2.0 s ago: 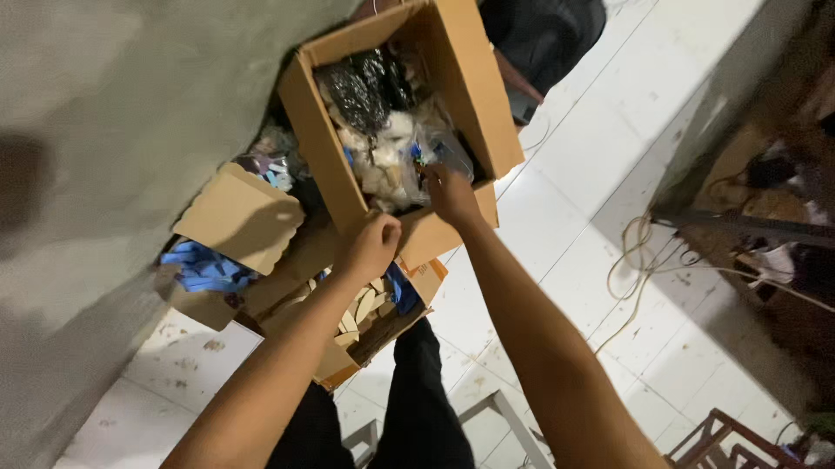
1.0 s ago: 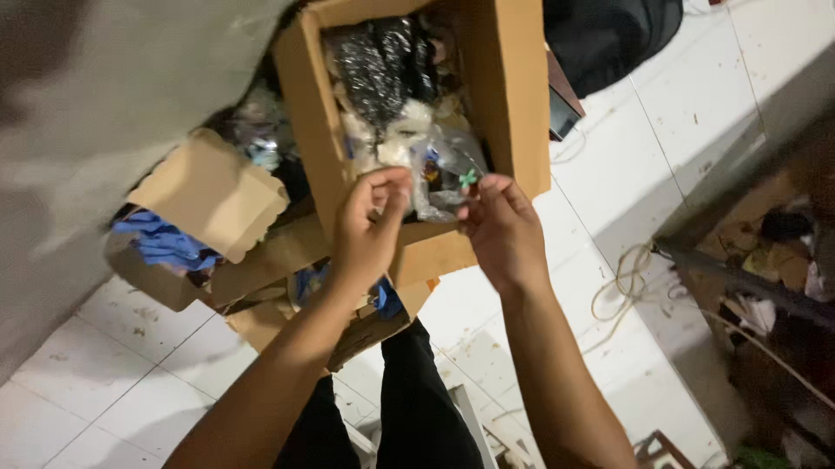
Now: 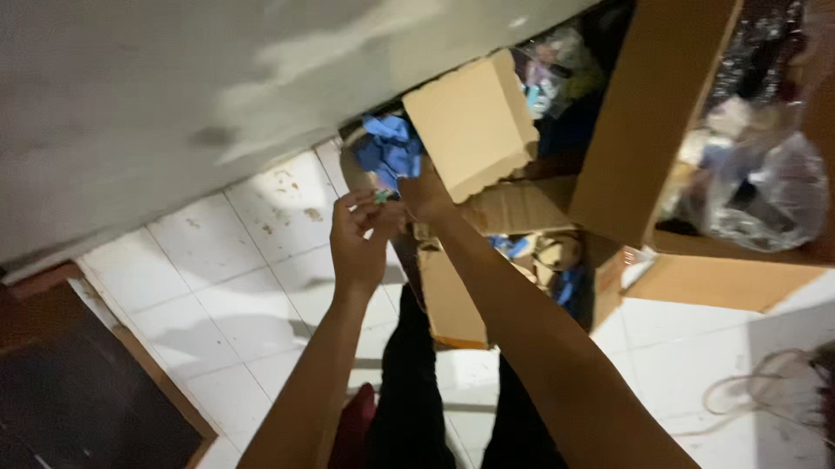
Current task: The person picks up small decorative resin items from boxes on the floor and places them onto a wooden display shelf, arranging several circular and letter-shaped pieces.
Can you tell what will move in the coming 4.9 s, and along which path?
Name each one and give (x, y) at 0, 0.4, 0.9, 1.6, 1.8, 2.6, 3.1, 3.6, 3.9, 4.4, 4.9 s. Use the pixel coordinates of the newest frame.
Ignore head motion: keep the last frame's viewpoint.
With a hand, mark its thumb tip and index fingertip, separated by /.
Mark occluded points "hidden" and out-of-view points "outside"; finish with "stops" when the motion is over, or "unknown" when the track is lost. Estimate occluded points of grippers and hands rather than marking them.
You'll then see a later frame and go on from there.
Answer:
small green resin letter X: (381, 197) (333, 237) (260, 422) hidden hidden hidden hidden hidden hidden hidden hidden
blue cloth scrap: (391, 154) (387, 149) (458, 410) hidden hidden hidden hidden hidden hidden hidden hidden
left hand: (391, 208)/(370, 194) (346, 253)/(329, 237) (263, 460)/(280, 413) unknown
right hand: (410, 183)/(416, 169) (394, 156)/(404, 146) (500, 410)/(525, 384) unknown

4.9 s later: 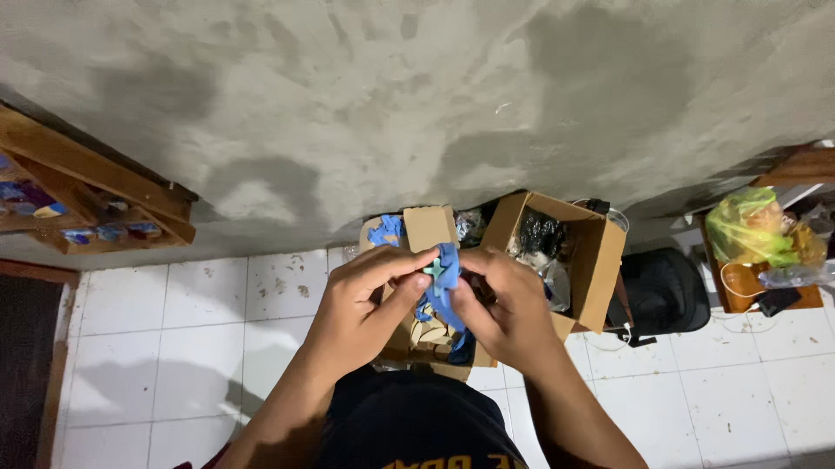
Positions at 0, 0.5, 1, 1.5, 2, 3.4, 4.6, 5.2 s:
small green resin letter X: (433, 270) (351, 231) (230, 233) (132, 270) (101, 275) (238, 240) hidden (340, 202)
blue cloth scrap: (444, 280) (367, 249) (272, 228) (202, 245) (151, 282) (269, 258) (348, 236) (348, 206)
left hand: (423, 278)/(433, 253) (343, 244)/(341, 227) (216, 234)/(240, 212) (125, 288)/(143, 255) (94, 292)/(104, 259) (234, 257)/(247, 224) (336, 236)/(345, 226) (336, 211)/(337, 197)
right hand: (451, 277)/(442, 262) (371, 248)/(364, 239) (287, 247)/(284, 224) (197, 285)/(201, 262) (164, 293)/(163, 263) (277, 246)/(286, 236) (352, 237)/(356, 227) (350, 209)/(352, 195)

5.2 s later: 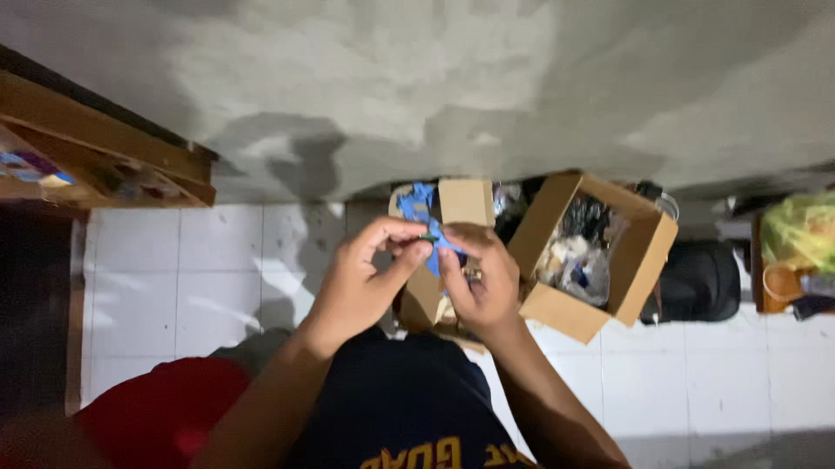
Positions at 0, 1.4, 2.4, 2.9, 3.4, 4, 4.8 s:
small green resin letter X: (428, 237) (297, 180) (288, 185) (284, 185) (282, 179) (277, 175) (263, 158)
blue cloth scrap: (438, 245) (311, 206) (290, 196) (295, 209) (286, 200) (293, 199) (268, 178)
left hand: (424, 250)/(423, 229) (288, 180)/(293, 179) (278, 195)/(286, 184) (275, 192)/(290, 176) (270, 189)/(277, 177) (265, 187)/(273, 168) (246, 173)/(259, 153)
right hand: (440, 248)/(444, 232) (316, 203)/(324, 194) (304, 201)/(300, 180) (304, 198)/(307, 188) (295, 193)/(298, 185) (305, 193)/(302, 187) (283, 176)/(280, 156)

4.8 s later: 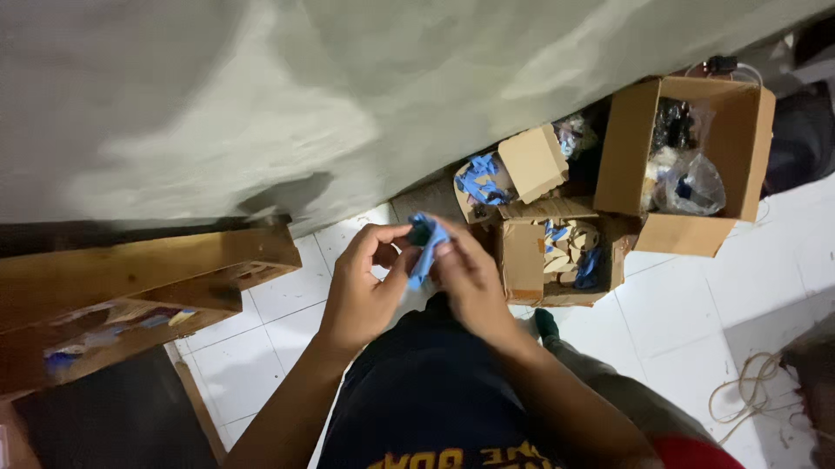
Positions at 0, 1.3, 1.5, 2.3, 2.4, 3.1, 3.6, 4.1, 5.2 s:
small green resin letter X: (419, 233) (368, 281) (314, 321) outside outside outside outside hidden outside
left hand: (410, 257)/(412, 229) (379, 296)/(354, 274) (331, 330)/(308, 311) outside outside outside outside outside outside
right hand: (445, 243)/(425, 220) (421, 254)/(401, 247) (333, 316)/(311, 293) outside outside outside outside outside outside

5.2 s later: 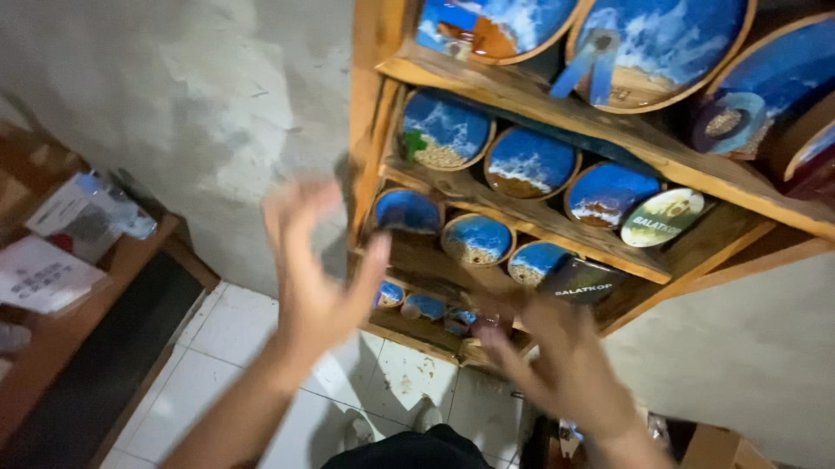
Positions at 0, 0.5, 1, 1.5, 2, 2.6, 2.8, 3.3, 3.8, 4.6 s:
left hand: (385, 241)/(341, 193) (521, 443)/(531, 430) outside outside outside outside outside outside outside (647, 455)/(657, 468)
right hand: (485, 331)/(484, 305) (537, 418)/(523, 423) outside outside outside outside outside outside outside outside

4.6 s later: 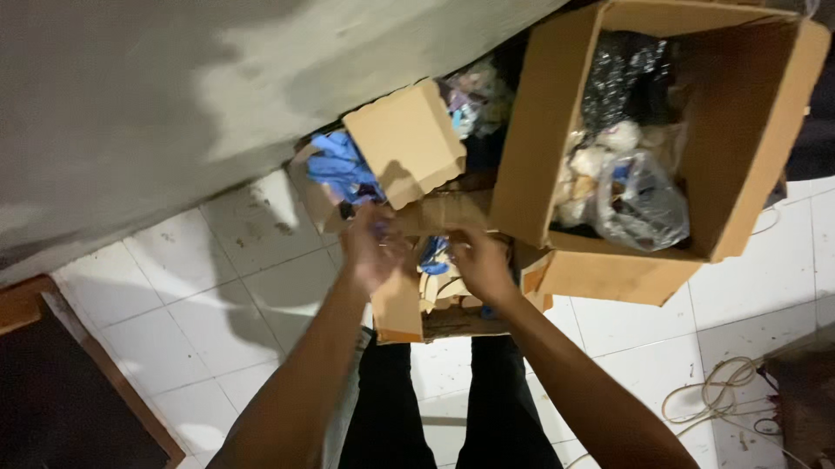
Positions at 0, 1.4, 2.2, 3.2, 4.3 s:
blue resin letter O: (380, 229) (189, 339) hidden hidden hidden
crumpled blue cloth: (343, 167) (412, 193) hidden hidden hidden
left hand: (369, 204)/(391, 214) (173, 328)/(188, 317) unknown
right hand: (454, 242)/(449, 228) (420, 211)/(425, 203) unknown

